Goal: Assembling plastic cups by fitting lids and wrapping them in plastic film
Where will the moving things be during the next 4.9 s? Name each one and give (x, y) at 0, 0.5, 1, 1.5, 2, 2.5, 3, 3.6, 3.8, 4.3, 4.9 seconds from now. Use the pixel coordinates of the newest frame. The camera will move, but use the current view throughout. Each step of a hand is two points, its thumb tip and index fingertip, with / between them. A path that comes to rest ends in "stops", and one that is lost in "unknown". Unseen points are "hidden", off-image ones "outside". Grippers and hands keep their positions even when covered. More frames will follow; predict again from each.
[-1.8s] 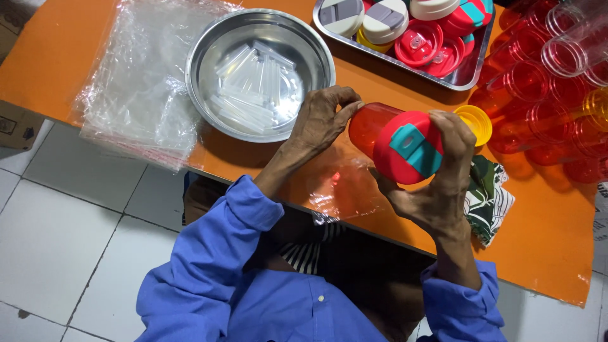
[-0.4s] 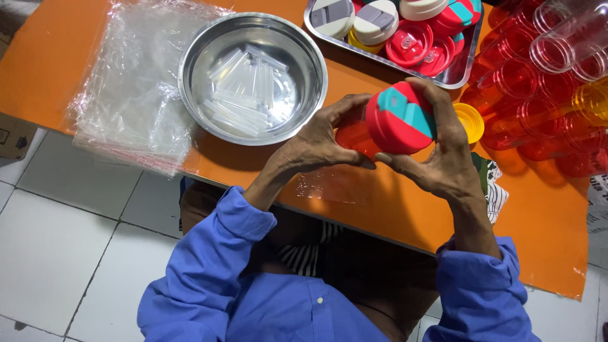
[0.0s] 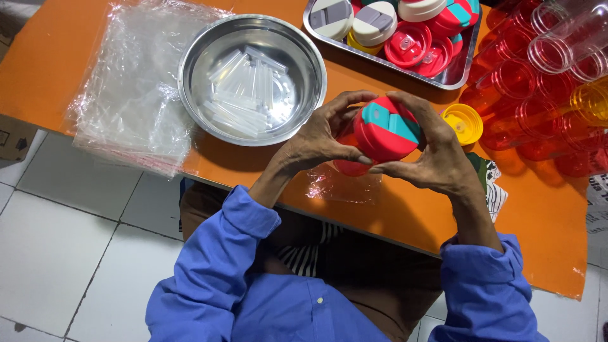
red cup with red and teal lid: (380, 133) (383, 132) (379, 133) (373, 131) (374, 130) (371, 127) (373, 122) (378, 126) (378, 128) (383, 122) (382, 119)
clear plastic bag: (347, 174) (358, 169) (356, 169) (359, 165) (361, 165) (361, 161) (363, 160) (367, 162) (367, 160) (369, 155) (367, 152)
left hand: (367, 164)/(376, 97) (366, 140)/(369, 106) (353, 113)/(356, 115) (346, 105)/(348, 110) (347, 101)/(348, 107) (344, 98)/(345, 104) (383, 114)/(361, 97) (365, 99)/(360, 108) (354, 96)/(355, 108) (353, 84)/(350, 99) (356, 79)/(351, 96)
right hand: (373, 172)/(391, 95) (370, 156)/(403, 97) (362, 157)/(399, 96) (383, 150)/(405, 95) (405, 127)/(406, 125) (412, 127)/(407, 131) (410, 130)/(403, 130) (416, 130)/(409, 132) (417, 128)/(412, 130) (432, 119)/(427, 125) (430, 117)/(425, 119)

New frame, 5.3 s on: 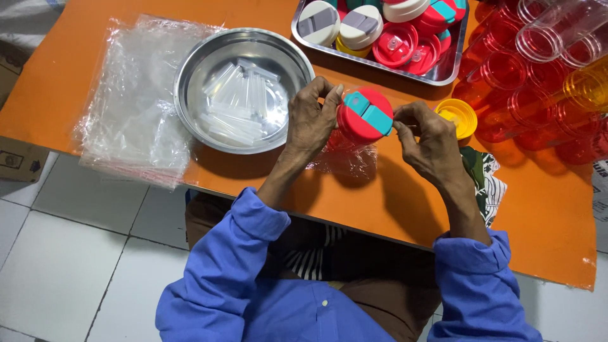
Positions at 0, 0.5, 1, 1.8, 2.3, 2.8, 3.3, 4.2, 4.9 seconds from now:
red cup with red and teal lid: (360, 121) (358, 126) (383, 107) (368, 120) (362, 127) (364, 131) (363, 135) (360, 138) (362, 142)
clear plastic bag: (350, 153) (342, 153) (355, 151) (363, 139) (363, 136) (364, 140) (362, 141) (361, 144) (362, 147)
left hand: (339, 83)/(339, 100) (349, 86)/(345, 99) (368, 149)/(357, 97) (381, 144)/(363, 84) (375, 158)/(346, 85) (372, 165)/(351, 95) (371, 171)/(348, 94) (372, 176)/(352, 118) (366, 172)/(357, 120)
right hand: (396, 121)/(395, 115) (336, 146)/(365, 95) (368, 123)/(396, 64) (356, 132)/(377, 79) (399, 108)/(391, 102) (405, 98)/(400, 99) (377, 116)/(388, 87) (357, 162)/(378, 92) (373, 169)/(384, 109)

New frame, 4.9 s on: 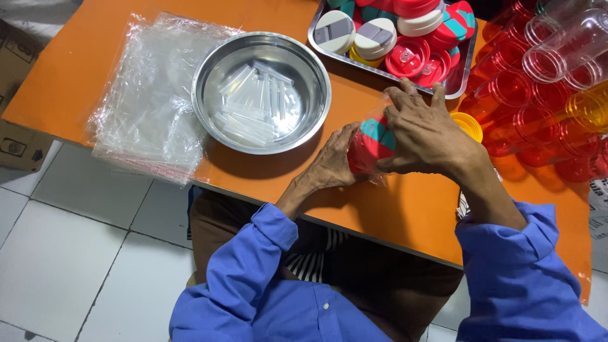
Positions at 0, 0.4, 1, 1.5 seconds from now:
left hand: (374, 177)/(368, 125) (376, 178)/(371, 124) (371, 125)/(373, 112) (368, 106)/(370, 107)
right hand: (382, 174)/(394, 116) (383, 175)/(381, 118) (370, 169)/(380, 123) (387, 137)/(378, 120)

